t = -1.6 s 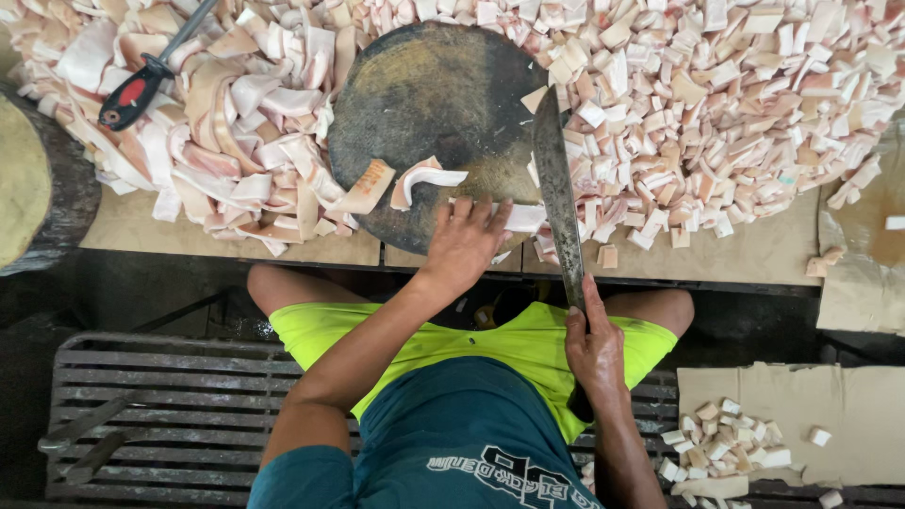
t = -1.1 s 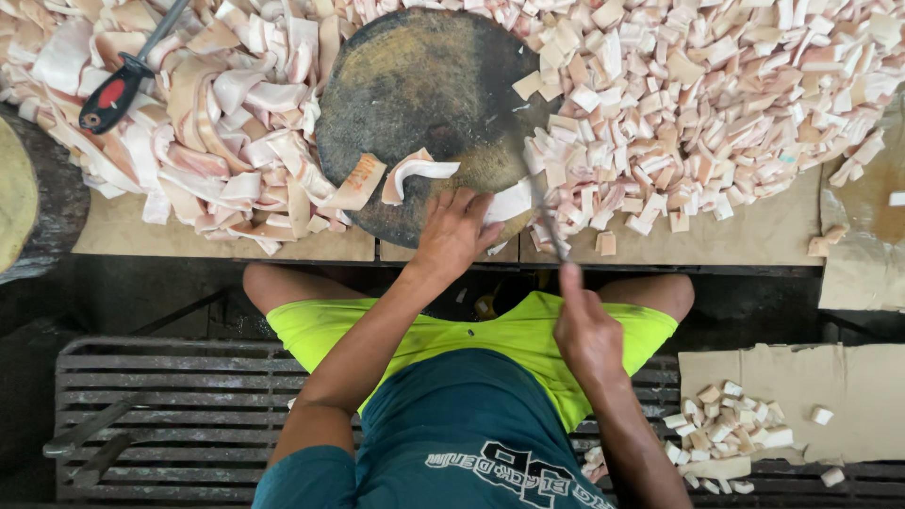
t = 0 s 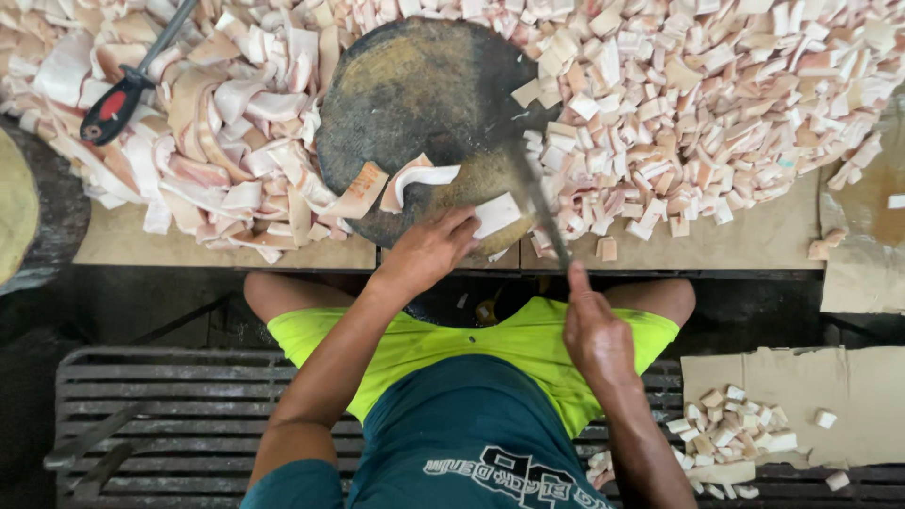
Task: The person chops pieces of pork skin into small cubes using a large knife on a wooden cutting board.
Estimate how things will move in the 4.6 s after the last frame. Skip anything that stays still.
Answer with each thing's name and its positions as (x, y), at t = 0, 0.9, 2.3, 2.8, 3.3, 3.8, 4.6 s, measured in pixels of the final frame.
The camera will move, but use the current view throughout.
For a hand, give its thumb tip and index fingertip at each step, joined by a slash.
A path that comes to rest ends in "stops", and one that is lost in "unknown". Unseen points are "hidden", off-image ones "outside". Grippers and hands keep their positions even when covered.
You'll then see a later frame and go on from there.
large machete-style knife: (537, 201) (519, 194) (582, 163) (591, 170) (536, 194) (541, 188) (538, 212)
curved white pork skin strip: (426, 175) (426, 175) (428, 148) (500, 203) (494, 206) (490, 208) hidden
wide tan pork skin strip: (397, 180) (397, 180) (397, 180) (397, 180) (397, 180) (397, 180) (394, 159)
left hand: (475, 247)/(475, 222) (491, 234)/(489, 208) (410, 170)/(416, 149) (488, 226)/(485, 192) (479, 224)/(468, 216) (484, 224)/(474, 215) (390, 191)/(372, 153)
right hand: (574, 301)/(576, 261) (564, 299)/(564, 259) (606, 265)/(615, 228) (596, 288)/(618, 251) (571, 299)/(573, 260) (578, 312)/(576, 272) (589, 298)/(586, 266)

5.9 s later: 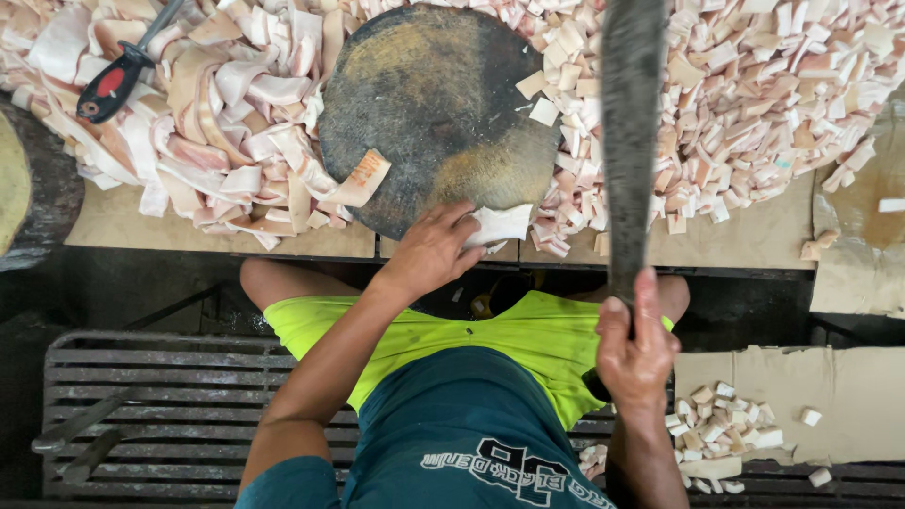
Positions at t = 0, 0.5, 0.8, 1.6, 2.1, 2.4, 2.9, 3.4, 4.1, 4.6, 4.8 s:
large machete-style knife: (631, 148) (789, 182) (700, 151) (605, 162) (652, 151) (530, 192) (521, 198) (514, 195) (540, 194) (603, 156) (588, 169)
wide tan pork skin strip: (495, 225) (504, 226) (509, 222) (507, 223) (512, 195) (495, 201) (501, 201) (498, 205) (490, 217) hidden hidden
long pork skin strip with orange stamp: (361, 180) (361, 180) (361, 180) (361, 180) (361, 180) (361, 180) (361, 180) (361, 180) (361, 180) (365, 184) (386, 181)
left hand: (478, 253)/(474, 226) (480, 200)/(471, 206) (509, 244)/(503, 211) (509, 244)/(491, 210) (515, 191)/(496, 187) (465, 226)/(472, 201) (467, 230)/(480, 217) (472, 230)/(485, 215) (470, 229)/(487, 209) (373, 203)/(354, 181) (399, 188)/(388, 180)
right hand: (613, 304)/(642, 269) (676, 337)/(739, 318) (645, 334)/(687, 306) (603, 299)/(625, 265) (621, 308)/(655, 277) (571, 302)/(574, 265) (568, 300)/(578, 266) (566, 301)/(570, 265) (574, 318)/(582, 279) (627, 259)/(636, 223) (610, 265)/(622, 229)

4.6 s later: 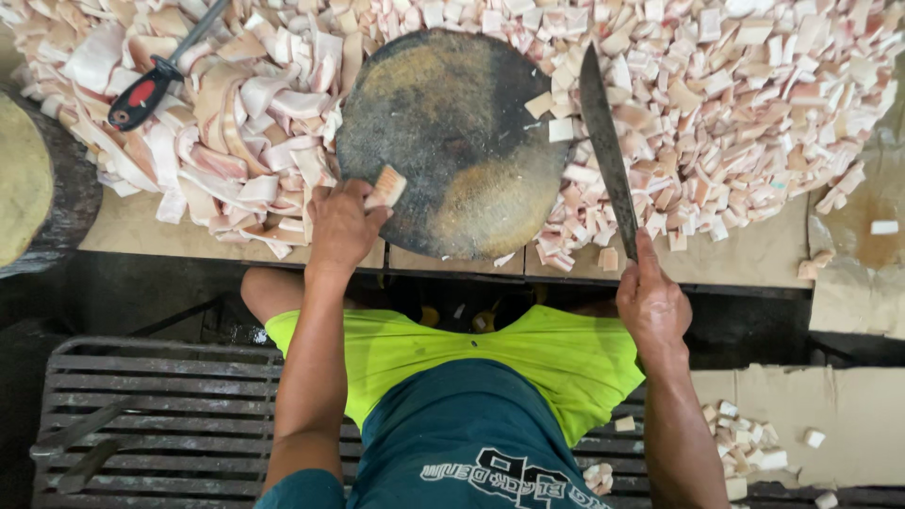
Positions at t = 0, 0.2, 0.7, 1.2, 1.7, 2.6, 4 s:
large machete-style knife: (611, 167) (596, 178) (562, 206) (549, 195) (538, 194) (526, 196) (514, 210)
long pork skin strip with orange stamp: (382, 189) (403, 187) (461, 224) (468, 227) (468, 228) (477, 229) (484, 227)
left hand: (385, 209)/(366, 186) (411, 194)/(400, 186) (491, 227)/(494, 200) (503, 241)/(497, 212) (421, 259)/(427, 223) (447, 258)/(449, 229) (477, 249)/(473, 224)
right hand: (633, 268)/(643, 232) (617, 274)/(629, 238) (576, 306)/(593, 271) (578, 308)/(582, 269) (574, 312)/(578, 273) (572, 310)/(571, 271) (567, 320)/(565, 280)

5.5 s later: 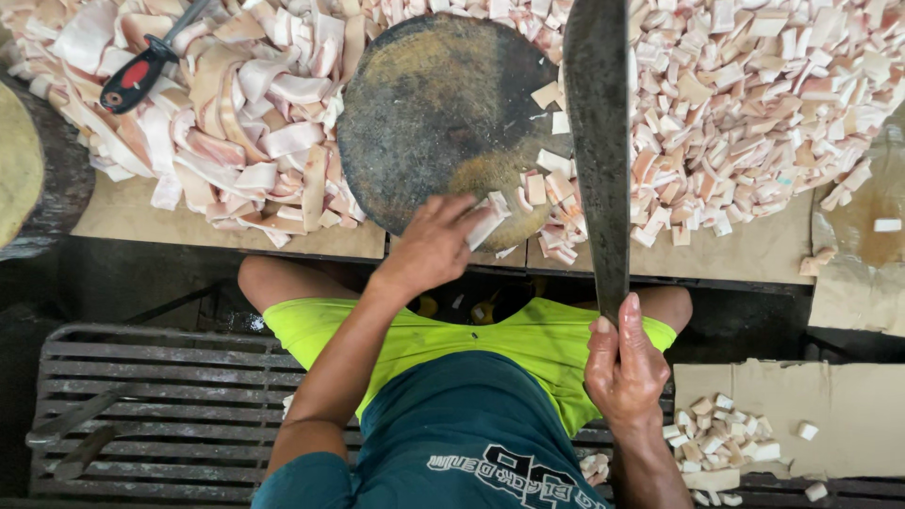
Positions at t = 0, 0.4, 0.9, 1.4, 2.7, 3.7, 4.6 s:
large machete-style knife: (604, 163) (515, 227) (490, 231) (537, 219) (599, 175) (560, 184) (515, 200)
narrow tan and pink pork skin strip: (314, 187) (314, 187) (314, 187) (316, 192) (504, 227) (512, 220) (501, 225)
left hand: (463, 247)/(484, 208) (454, 242)/(470, 230) (459, 249)/(468, 236) (329, 223)/(297, 203) (476, 251)/(482, 231) (493, 239)/(494, 223) (477, 243)/(478, 225)
right hand: (603, 323)/(634, 294) (562, 323)/(558, 283) (548, 329)/(545, 289) (613, 290)/(614, 276) (593, 309)/(615, 272) (582, 312)/(595, 273) (566, 315)/(564, 273)

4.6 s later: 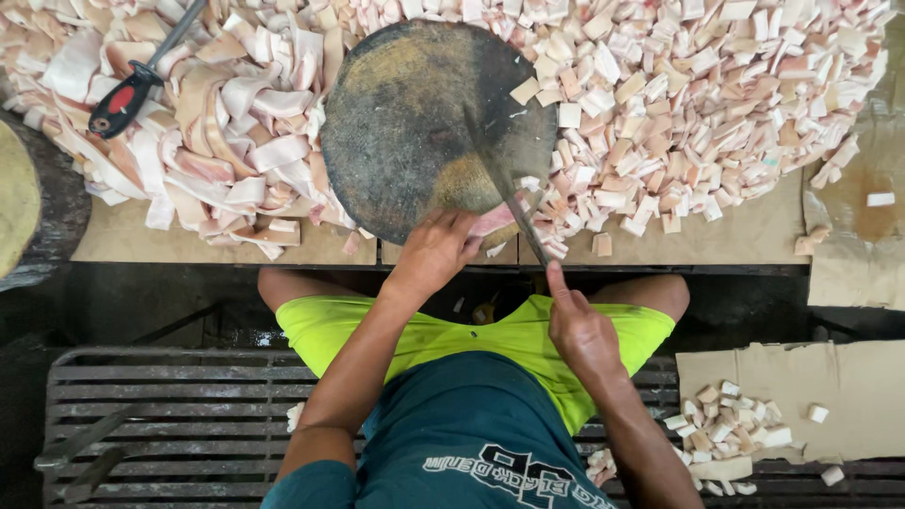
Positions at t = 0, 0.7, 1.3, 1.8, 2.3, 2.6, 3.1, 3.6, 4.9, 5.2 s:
large machete-style knife: (509, 195) (557, 173) (497, 217) (599, 163) (596, 164) (599, 178) (566, 177) (544, 169) (533, 182) (502, 190)
pale pork skin strip: (286, 102) (286, 102) (286, 102) (282, 100) (262, 76) (271, 47) (512, 199) (508, 201) (495, 211) (497, 212)
left hand: (474, 240)/(473, 221) (485, 238)/(479, 225) (393, 206)/(389, 183) (281, 120)/(276, 87) (277, 107)/(271, 77) (295, 75)/(281, 62) (491, 225)/(492, 190) (492, 225)/(490, 204) (470, 246)/(476, 230) (470, 245)/(480, 231)
right hand: (566, 305)/(562, 264) (586, 304)/(593, 267) (572, 322)/(571, 281) (627, 264)/(633, 233) (613, 272)/(625, 238) (606, 283)/(621, 247) (583, 294)/(599, 256) (579, 293)/(585, 253) (574, 299)/(573, 259) (558, 302)/(551, 260)

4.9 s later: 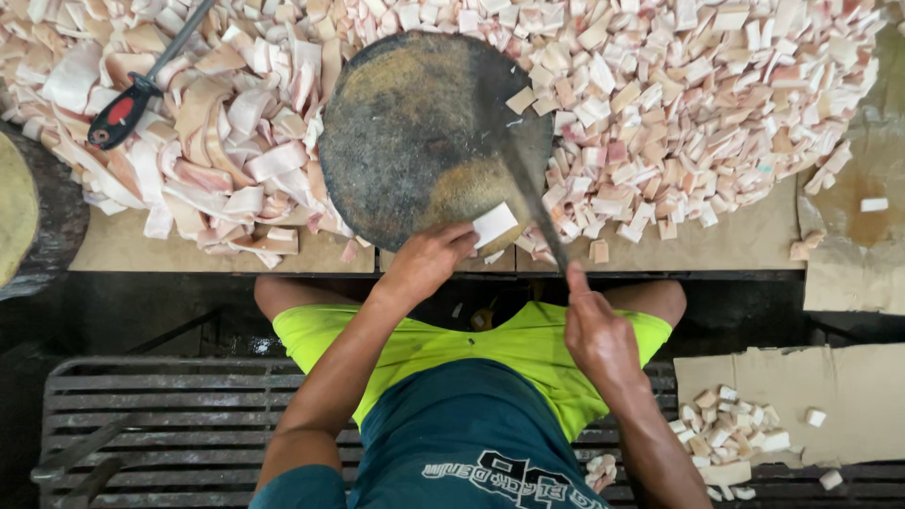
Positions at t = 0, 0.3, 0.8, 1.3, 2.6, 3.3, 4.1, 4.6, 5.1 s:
large machete-style knife: (529, 195) (499, 202) (493, 215) (507, 211) (584, 190) (533, 208) (559, 167) (529, 205) (493, 228)
pink meaty pork skin strip: hidden hidden hidden hidden (481, 184) (495, 231) (501, 226) (483, 235) (478, 232)
left hand: (467, 258)/(473, 242) (467, 257)/(476, 243) (474, 257)/(475, 247) (474, 259)/(473, 250) (465, 207)/(459, 194) (465, 252)/(470, 227) (460, 248)/(470, 232) (454, 249)/(468, 235) (451, 246)/(460, 238)
right hand: (570, 311)/(569, 271) (555, 313)/(547, 272) (552, 322)/(546, 279) (555, 320)/(551, 280) (597, 300)/(613, 264) (585, 317)/(594, 289) (595, 319)/(606, 280) (569, 320)/(570, 280) (558, 324)/(548, 286)

